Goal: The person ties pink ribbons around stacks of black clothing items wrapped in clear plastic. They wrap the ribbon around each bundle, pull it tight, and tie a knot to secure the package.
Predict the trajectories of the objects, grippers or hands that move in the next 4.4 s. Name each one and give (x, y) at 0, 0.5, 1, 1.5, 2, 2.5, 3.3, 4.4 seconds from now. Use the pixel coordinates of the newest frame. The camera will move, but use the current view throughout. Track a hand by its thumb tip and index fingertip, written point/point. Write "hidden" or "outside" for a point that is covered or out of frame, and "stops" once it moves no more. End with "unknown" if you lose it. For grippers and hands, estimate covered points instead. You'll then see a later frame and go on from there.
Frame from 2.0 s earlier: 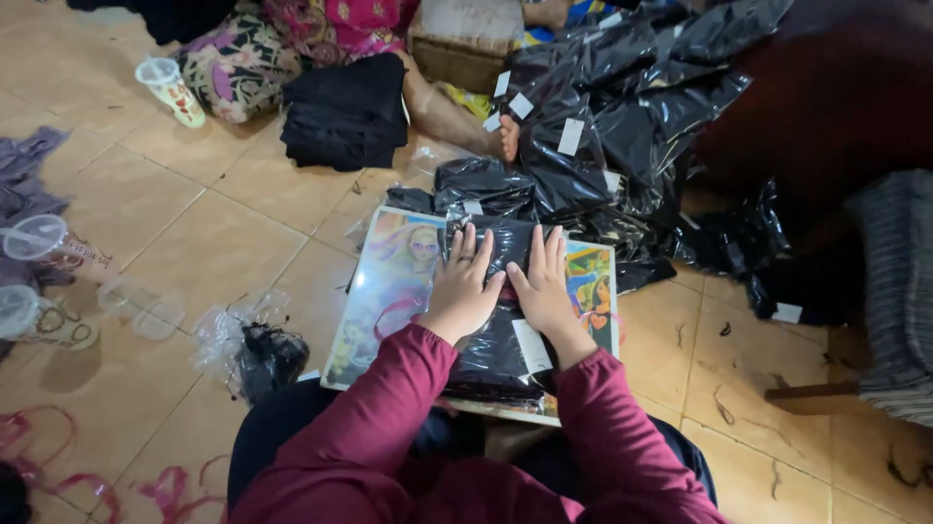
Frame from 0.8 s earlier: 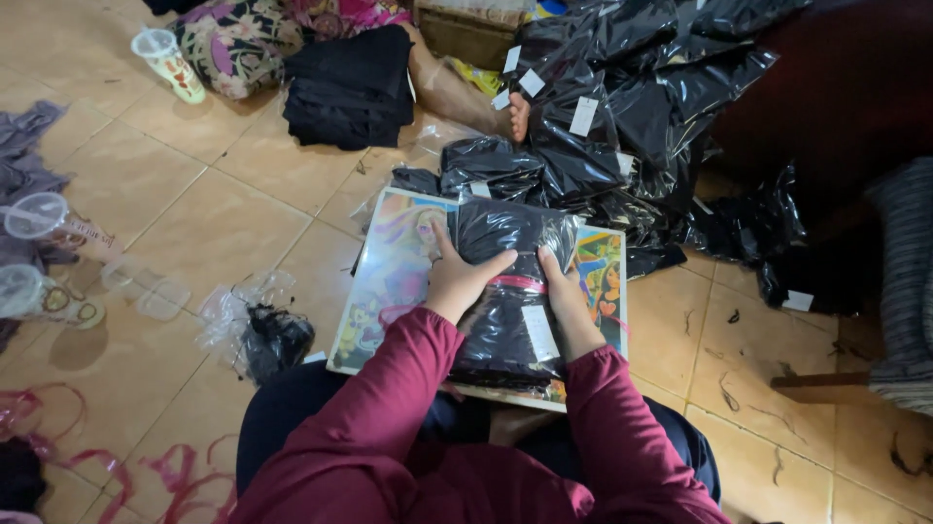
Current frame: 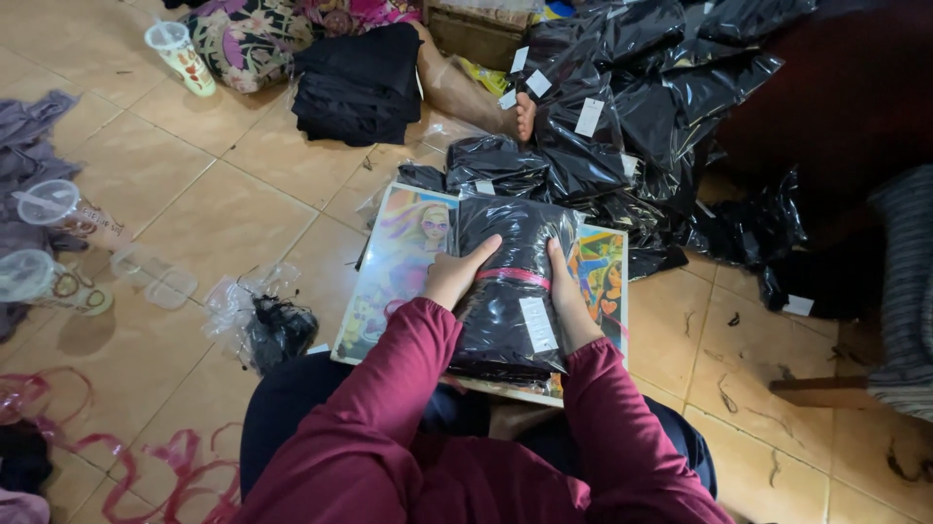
left hand: (506, 237)/(448, 260) (500, 245)/(454, 266) (494, 240)/(448, 264) (488, 240)/(447, 265) (487, 241)/(447, 264) (487, 240)/(447, 263) (448, 286)/(435, 268) (404, 253)/(422, 252)
right hand: (518, 216)/(533, 260) (528, 230)/(542, 263) (538, 232)/(546, 263) (539, 237)/(551, 266) (539, 239)/(547, 267) (539, 239)/(545, 267) (574, 306)/(568, 292) (594, 300)/(591, 312)

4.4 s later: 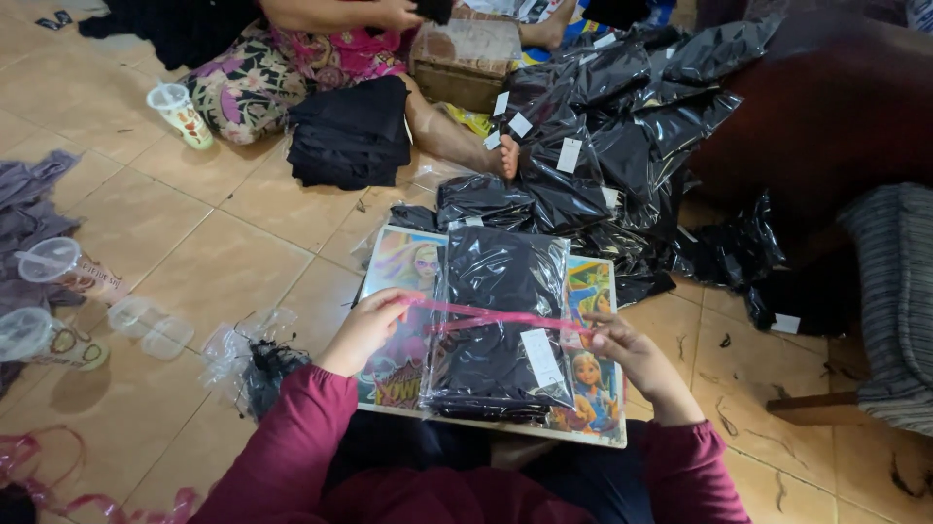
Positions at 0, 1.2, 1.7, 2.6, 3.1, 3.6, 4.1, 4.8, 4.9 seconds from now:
left hand: (405, 302)/(423, 300) (431, 337)/(441, 300) (442, 301)/(438, 299) (407, 301)/(390, 298) (367, 337)/(355, 361) (441, 287)/(449, 262) (406, 310)/(388, 314) (400, 315)/(380, 339) (404, 310)/(388, 341)
right hand: (591, 338)/(589, 349) (576, 354)/(575, 335) (569, 324)/(567, 316) (640, 333)/(665, 341) (645, 383)/(672, 422) (614, 301)/(615, 288) (618, 335)/(635, 337) (637, 336)/(621, 351) (649, 312)/(636, 341)

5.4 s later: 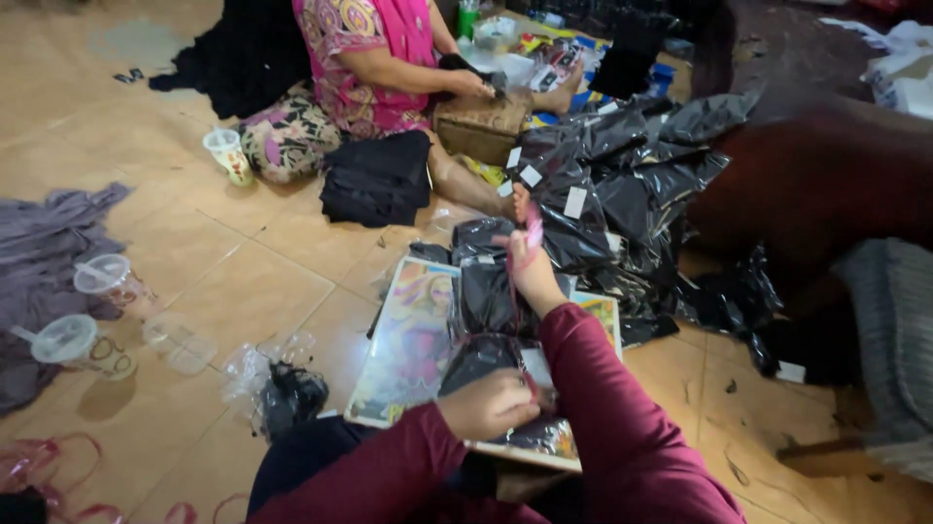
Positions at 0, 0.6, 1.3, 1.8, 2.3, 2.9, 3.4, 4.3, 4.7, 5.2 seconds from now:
stack of black clothes in clear plastic: (499, 344) (488, 338) (489, 327) (491, 337) (491, 341) (509, 351) (509, 354) (514, 354) (500, 371) (514, 338)
pink ribbon: (518, 335) (511, 338) (510, 329) (510, 337) (508, 337) (510, 342) (509, 353) (519, 348) (511, 380) (519, 334)
left hand: (539, 410)/(544, 411) (524, 410)/(511, 421) (516, 404)/(502, 415) (515, 412)/(503, 423) (503, 394)/(500, 409) (427, 302)/(410, 324) (429, 313)/(414, 329) (488, 350)/(495, 367) (593, 485)/(588, 480) (512, 395)/(491, 423)
right hand: (519, 230)/(493, 239) (495, 274)/(495, 279) (492, 263)/(493, 282) (494, 267)/(494, 285) (495, 261)/(496, 273) (611, 321)/(622, 340) (598, 339)/(615, 355) (599, 258)/(608, 271) (451, 259)/(468, 271) (586, 261)/(615, 279)

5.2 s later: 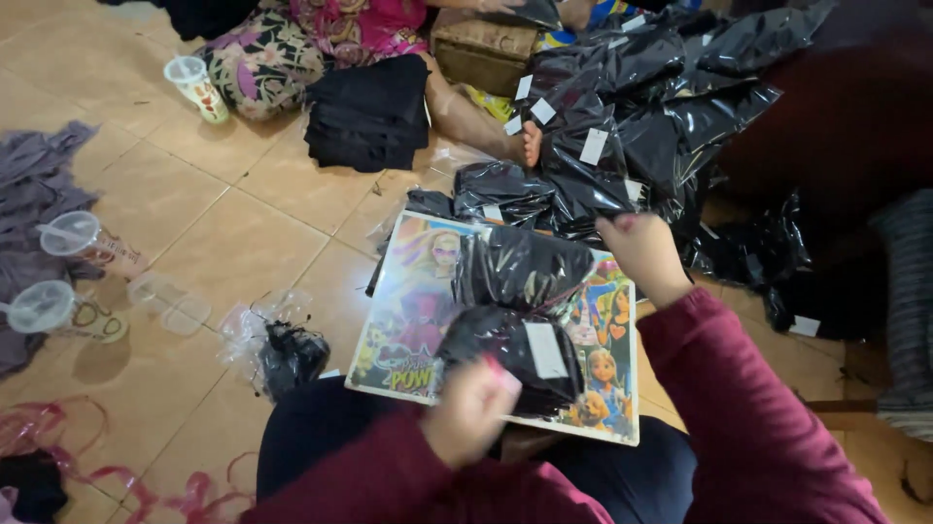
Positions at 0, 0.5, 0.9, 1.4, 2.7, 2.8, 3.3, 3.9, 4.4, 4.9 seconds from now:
stack of black clothes in clear plastic: (516, 317) (491, 337) (499, 314) stops
pink ribbon: (522, 310) (513, 327) (511, 314) (507, 315) (505, 318) (503, 317) (498, 305) (503, 311) stops
left hand: (513, 380)/(490, 409) (575, 441)/(560, 453) (426, 360)/(427, 380) (404, 356)/(397, 372) (407, 299)/(404, 308) (408, 303)/(405, 314) (431, 259)/(410, 255) (412, 294)/(410, 296) (414, 297)/(411, 301) (395, 313)/(395, 317)
right hand: (601, 223)/(634, 247) (487, 222)/(488, 224) (554, 244)/(553, 246) (562, 266)/(555, 265) (579, 299)/(578, 308) (576, 301)/(575, 314) (582, 298)/(591, 306) (579, 299)/(588, 305) (575, 296)/(580, 309) (580, 295)/(582, 320)

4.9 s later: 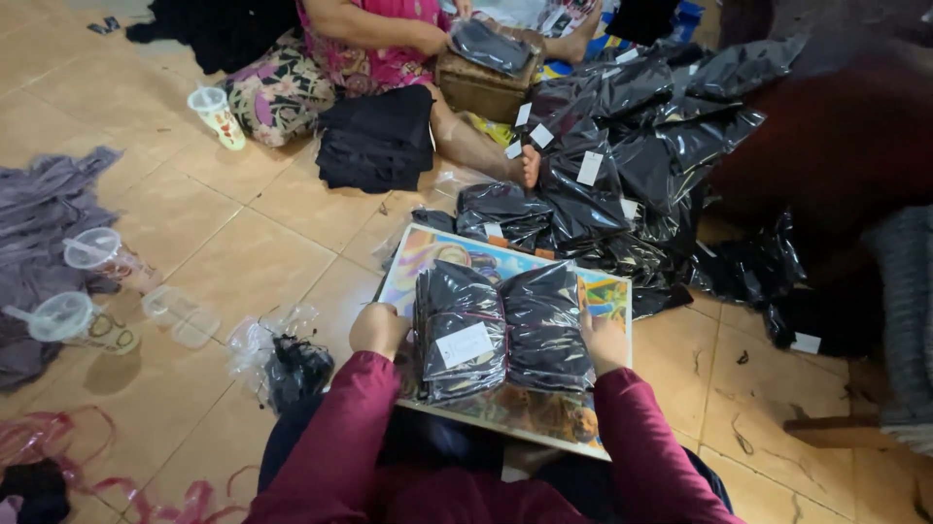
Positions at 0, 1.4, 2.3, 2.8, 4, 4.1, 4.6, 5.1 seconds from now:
stack of black clothes in clear plastic: (501, 330) (500, 328) (490, 384) stops
pink ribbon: (504, 326) (509, 328) (495, 357) (495, 362) (488, 384) (489, 385) (502, 350) (505, 348)
left hand: (400, 327)/(400, 332) (433, 281)/(432, 294) (454, 249)/(452, 280) (519, 310)/(532, 316) (556, 301)/(553, 305) (572, 304)/(558, 303) (525, 317)/(523, 336) (516, 274)/(512, 275)
right hand: (581, 311)/(583, 335) (590, 278)/(569, 307) (660, 302)/(673, 340) (502, 291)/(519, 311) (513, 309)/(507, 314) (496, 318)/(500, 336) (523, 324)/(507, 326) (498, 368)/(506, 369)

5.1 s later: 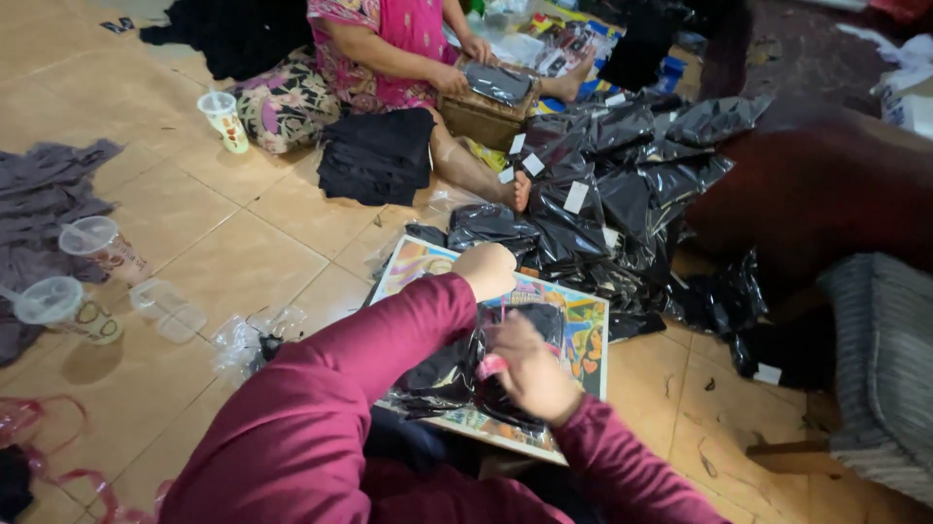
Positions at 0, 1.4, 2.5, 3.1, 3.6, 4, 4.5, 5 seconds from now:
stack of black clothes in clear plastic: (478, 361) (516, 346) (515, 338) (520, 347) (515, 342) (512, 349) stops
pink ribbon: (493, 349) (516, 338) (511, 342) (511, 346) stops
left hand: (506, 283)/(503, 285) (494, 281)/(474, 294) (509, 342)/(477, 324) (508, 344)/(475, 339) (510, 345)/(474, 343) (511, 348)/(475, 348) (535, 360)/(488, 359) (538, 371)/(501, 355)
right hand: (486, 363)/(493, 367) (576, 341)/(542, 342) (542, 356)/(548, 374) (534, 346)/(543, 341) (541, 345)/(533, 351) (531, 354)/(531, 353) (533, 358)/(533, 357) (532, 357)/(530, 362)

